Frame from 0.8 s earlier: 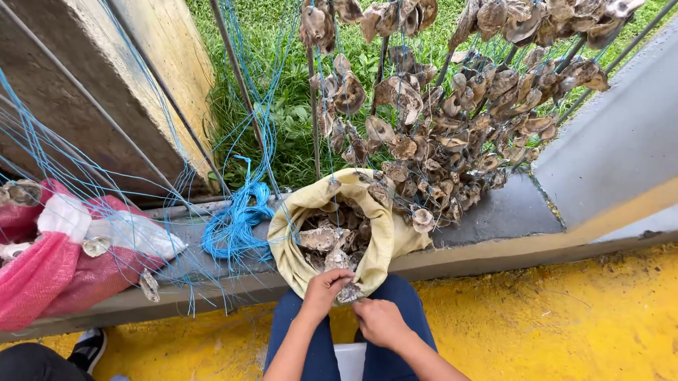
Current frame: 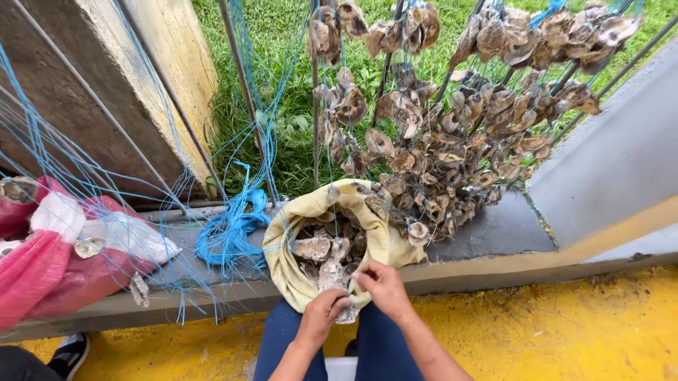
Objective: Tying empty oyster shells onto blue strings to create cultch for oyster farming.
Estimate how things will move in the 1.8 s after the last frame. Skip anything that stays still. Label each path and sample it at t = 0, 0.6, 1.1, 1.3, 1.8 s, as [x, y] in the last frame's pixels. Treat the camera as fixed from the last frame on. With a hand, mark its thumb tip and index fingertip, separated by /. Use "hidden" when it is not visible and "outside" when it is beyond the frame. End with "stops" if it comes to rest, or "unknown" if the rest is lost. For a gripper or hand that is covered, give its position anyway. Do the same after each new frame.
grey oyster shell: [346, 313] [349, 292] [350, 281] [346, 287] [342, 286]
thin blue string: [345, 277] [348, 271] [347, 264] [344, 262] [335, 257]
left hand: [345, 299]/[344, 293] [347, 289]/[345, 284] [345, 273]/[346, 268] [342, 275]/[345, 270] [339, 278]/[339, 272]

